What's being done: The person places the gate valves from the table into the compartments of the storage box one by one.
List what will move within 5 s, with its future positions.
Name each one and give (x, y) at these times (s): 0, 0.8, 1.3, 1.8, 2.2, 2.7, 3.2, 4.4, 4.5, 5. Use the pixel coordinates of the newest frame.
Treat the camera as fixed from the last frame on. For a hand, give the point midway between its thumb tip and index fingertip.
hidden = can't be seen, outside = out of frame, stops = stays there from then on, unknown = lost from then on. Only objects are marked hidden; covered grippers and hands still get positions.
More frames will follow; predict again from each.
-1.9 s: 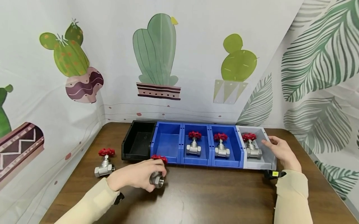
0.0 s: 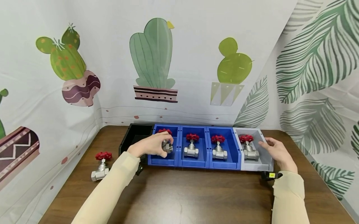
left hand: (170, 150) (173, 150) (173, 149) (174, 149) (174, 149) (174, 146) (156, 147) (111, 167) (111, 168) (112, 174)

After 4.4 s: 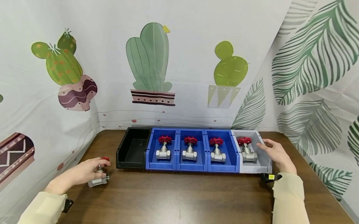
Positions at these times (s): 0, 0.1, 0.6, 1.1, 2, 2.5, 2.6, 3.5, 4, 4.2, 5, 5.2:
silver gate valve with red handwheel: (100, 172) (100, 172) (101, 171) (102, 171) (102, 168) (103, 153) (105, 150) (130, 138) (135, 138) (137, 139) (138, 145) (138, 146)
left hand: (108, 172) (108, 173) (109, 180) (107, 181) (105, 178) (107, 163) (108, 161) (134, 148) (138, 148) (139, 150) (141, 155) (142, 155)

